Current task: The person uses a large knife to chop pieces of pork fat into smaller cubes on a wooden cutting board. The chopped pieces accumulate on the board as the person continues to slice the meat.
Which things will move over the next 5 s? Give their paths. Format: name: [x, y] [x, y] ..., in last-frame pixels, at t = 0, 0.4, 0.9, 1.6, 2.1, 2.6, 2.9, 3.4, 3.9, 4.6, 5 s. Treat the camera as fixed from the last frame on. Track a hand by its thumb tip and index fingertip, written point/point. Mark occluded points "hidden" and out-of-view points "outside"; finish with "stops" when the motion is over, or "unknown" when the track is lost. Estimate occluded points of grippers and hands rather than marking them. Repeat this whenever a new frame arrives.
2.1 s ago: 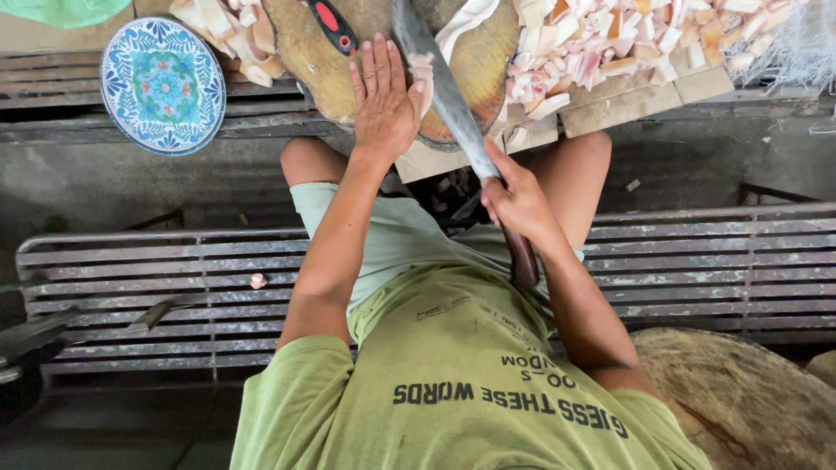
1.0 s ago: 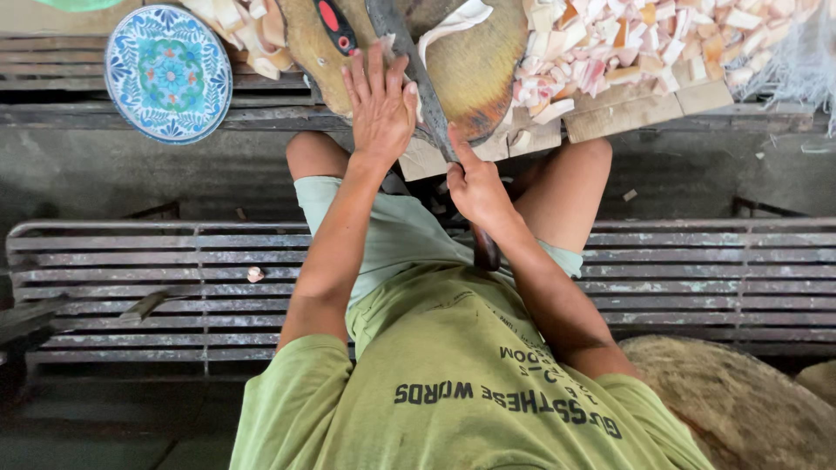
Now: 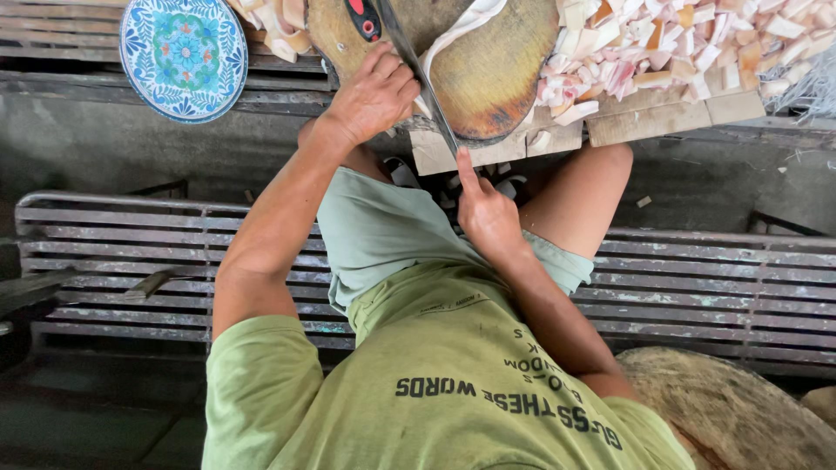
large machete-style knife: [438, 117] [433, 110] [442, 117] [476, 159] [516, 76] [514, 34] [514, 34] [524, 56] [531, 88] [568, 92] [584, 92]
long strip of pork fat: [457, 29] [457, 29] [457, 29] [457, 29] [457, 29] [457, 29] [457, 29] [458, 9] [439, 49] [483, 84] [493, 81]
small pork trimming: [417, 94] [419, 99] [409, 89] [333, 71] [473, 64] [541, 82] hidden hidden hidden hidden hidden
left hand: [410, 101]/[408, 89] [404, 105]/[399, 95] [403, 113]/[400, 104] [336, 75]/[342, 75] [483, 77]/[468, 81] [491, 112]/[496, 93] [465, 52]/[464, 35] [462, 39]/[433, 11] [446, 35]/[457, 12] [470, 108]/[486, 64] [481, 102]/[493, 70]
right hand: [466, 196]/[468, 148] [458, 172]/[454, 125] [475, 191]/[471, 147] [503, 220]/[507, 180] [515, 122]/[535, 85] [552, 84]/[562, 68] outside [524, 137]/[545, 118] [534, 144]/[534, 140] [566, 176]/[587, 135] [582, 176]/[606, 133]

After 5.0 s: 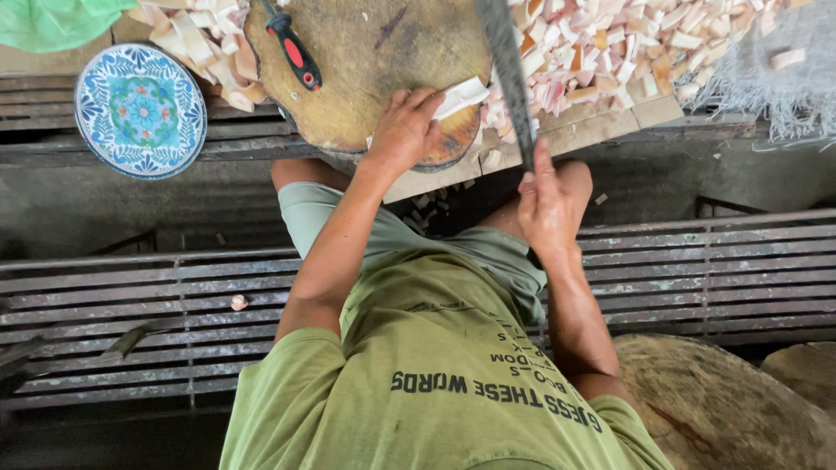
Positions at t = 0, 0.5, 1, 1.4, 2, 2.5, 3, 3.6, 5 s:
large machete-style knife: [517, 111] [494, 108] [480, 111] [492, 93] [450, 112] [442, 117] [438, 120] [436, 128] [520, 66]
long strip of pork fat: [444, 104] [438, 106] [424, 112] [417, 113] [406, 114] [407, 118] [409, 119] [403, 123] hidden
left hand: [433, 126]/[440, 96] [429, 125]/[433, 94] [388, 145]/[379, 122] [383, 138]/[377, 118] [381, 128]/[379, 116] [387, 126]/[386, 115] [394, 121]/[394, 114] [394, 122]/[393, 114] [271, 55]/[235, 32]
right hand: [532, 184]/[545, 144] [521, 177]/[522, 140] [515, 179]/[512, 138] [519, 176]/[522, 140] [494, 184]/[485, 143] [487, 191]/[479, 148] [484, 192]/[474, 151] [481, 190]/[474, 151] [527, 131]/[536, 112]

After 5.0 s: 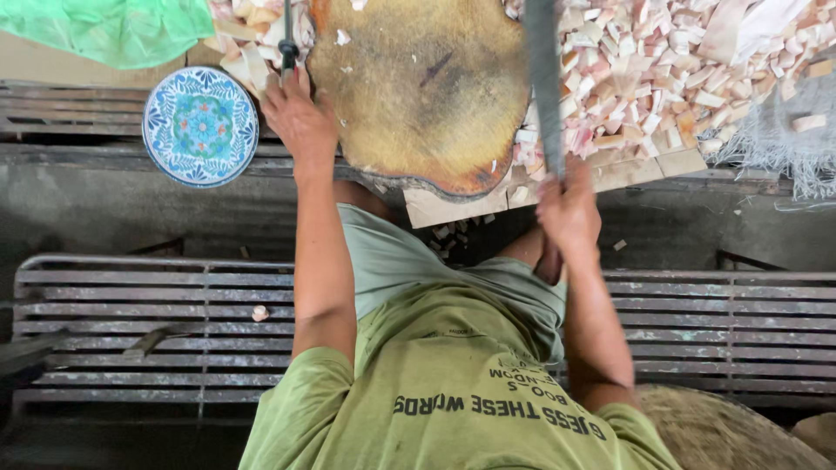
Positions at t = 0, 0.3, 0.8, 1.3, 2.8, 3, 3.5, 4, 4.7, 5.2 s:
large machete-style knife: [550, 124] [502, 158] [515, 153] [676, 96] [799, 115] [473, 191] [483, 234] [357, 192] [617, 121] [573, 122]
honing steel with red and black handle: [287, 31] [294, 15] [302, 30] [516, 185] [600, 181] [463, 85] [411, 103] [533, 116] [573, 164] [514, 131]
left hand: [323, 95]/[295, 74] [309, 68]/[292, 64] [314, 98]/[312, 111] [431, 258]/[420, 254] [461, 239]/[457, 220] [407, 192]/[402, 188] [351, 217]/[356, 194] [439, 225]/[439, 226] [472, 244]/[466, 247] [427, 214]/[421, 206]
right hand: [552, 181]/[561, 164] [504, 213]/[508, 204] [496, 251]/[499, 239] [545, 195]/[554, 183] [657, 169]/[648, 180] [498, 260]/[502, 258] [551, 248]/[560, 233] [485, 215]/[494, 202] [583, 234]/[587, 231] [544, 230]/[545, 221]

